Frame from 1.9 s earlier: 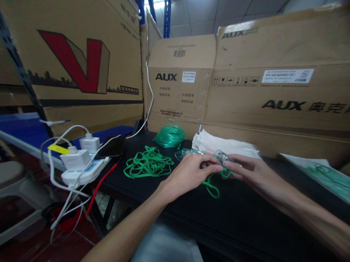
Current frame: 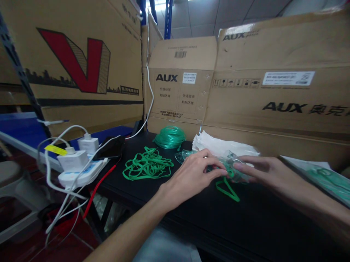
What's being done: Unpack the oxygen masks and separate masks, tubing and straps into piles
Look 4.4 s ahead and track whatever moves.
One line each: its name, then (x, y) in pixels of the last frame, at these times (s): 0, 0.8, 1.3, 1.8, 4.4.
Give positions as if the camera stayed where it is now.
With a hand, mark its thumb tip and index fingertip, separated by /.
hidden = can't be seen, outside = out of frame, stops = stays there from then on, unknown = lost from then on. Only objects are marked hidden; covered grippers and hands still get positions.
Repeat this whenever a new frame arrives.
clear green oxygen mask: (236, 167) (249, 162) (240, 168) (235, 171) (239, 177)
green elastic strap: (227, 186) (222, 179) (232, 191) (229, 192) (225, 191)
left hand: (230, 173)/(226, 173) (217, 179)/(212, 179) (232, 175)/(220, 174) (228, 177)/(222, 177) (229, 207)/(220, 196)
right hand: (233, 168)/(225, 163) (248, 156)/(243, 157) (236, 168)/(231, 164) (234, 177)/(226, 170) (237, 173)/(235, 174)

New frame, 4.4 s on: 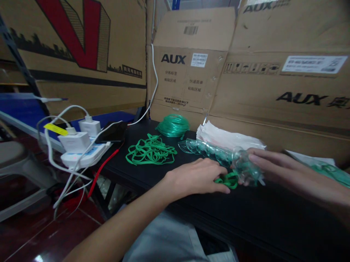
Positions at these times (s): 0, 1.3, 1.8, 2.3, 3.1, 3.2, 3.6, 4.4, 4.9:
clear green oxygen mask: (246, 167) (230, 159) (233, 155) (233, 155) (233, 160) (233, 159) (233, 161) (234, 163) (236, 164)
left hand: (232, 194)/(223, 184) (233, 149)/(221, 165) (228, 152)/(233, 157) (227, 156)/(234, 159) (229, 156)/(230, 153) (231, 152)/(225, 148) (238, 161)/(232, 164) (238, 160)/(233, 164) (241, 161)/(236, 165)
right hand: (246, 162)/(241, 164) (229, 164)/(222, 156) (231, 161)/(227, 147) (232, 157)/(225, 147) (233, 156)/(224, 151) (234, 155)/(225, 150) (233, 155)/(224, 149) (236, 158)/(223, 154) (237, 158)/(225, 153)

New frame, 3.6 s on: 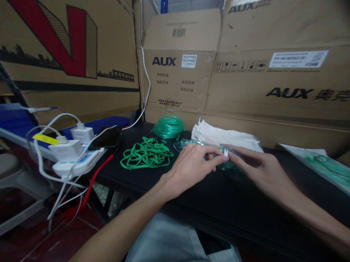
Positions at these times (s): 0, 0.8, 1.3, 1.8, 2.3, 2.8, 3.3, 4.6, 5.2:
clear green oxygen mask: (226, 159) (227, 161) (229, 161) (230, 162) (228, 163) (221, 158) (223, 158) (221, 167) (217, 174)
left hand: (231, 158)/(226, 162) (230, 158)/(227, 162) (233, 159)/(229, 163) (234, 161)/(231, 164) (234, 166)/(234, 155) (219, 164)/(219, 153) (220, 163)/(223, 149) (196, 182)/(189, 177) (189, 179)/(193, 169)
right hand: (226, 154)/(217, 148) (228, 156)/(217, 153) (229, 156)/(218, 152) (231, 156)/(219, 154) (225, 158)/(218, 160) (223, 169)/(218, 154) (225, 164)/(219, 152) (221, 171)/(215, 158) (219, 179)/(211, 161)

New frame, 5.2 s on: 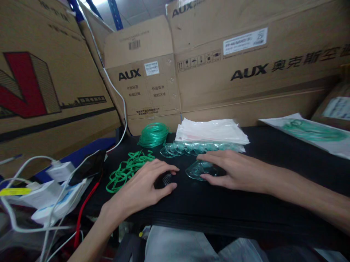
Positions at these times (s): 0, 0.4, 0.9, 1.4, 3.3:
clear green oxygen mask: (201, 170) (217, 135) (230, 145) (229, 149) (220, 158)
white and clear packaging pouch: (311, 132) (311, 132) (311, 132) (311, 132) (192, 109)
coil of green tubing: (314, 132) (314, 132) (314, 132) (314, 132) (208, 105)
left hand: (175, 185)/(178, 173) (180, 178)/(184, 168) (221, 145)/(222, 141) (221, 148)/(223, 142) (201, 109)/(213, 108)
right hand: (203, 175)/(194, 159) (222, 144)/(212, 130) (243, 146)/(241, 137) (240, 149)/(231, 145) (201, 103)/(204, 99)

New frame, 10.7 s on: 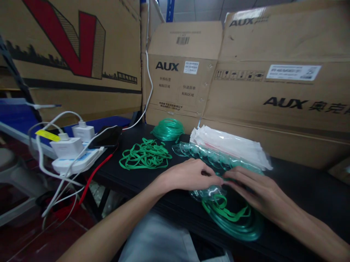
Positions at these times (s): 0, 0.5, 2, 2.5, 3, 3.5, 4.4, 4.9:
coil of green tubing: (234, 213) (235, 214) (236, 210) (240, 216) (241, 219) (244, 220) (250, 223) (258, 183)
clear green oxygen mask: (207, 192) (208, 193) (203, 192) (201, 186) (201, 184) (203, 187) (203, 189) (207, 188)
green elastic strap: (229, 210) (229, 210) (229, 210) (226, 206) (228, 205) (230, 208) (233, 214) (231, 196)
left hand: (224, 183)/(218, 190) (223, 184)/(220, 190) (218, 186)/(215, 188) (210, 174)/(210, 178) (209, 168)/(206, 175) (217, 170)/(207, 182) (219, 174)/(207, 184) (228, 163)/(222, 163)
right hand: (230, 183)/(223, 180) (233, 183)/(224, 184) (238, 181)/(227, 189) (225, 186)/(221, 179) (239, 185)/(237, 189) unknown

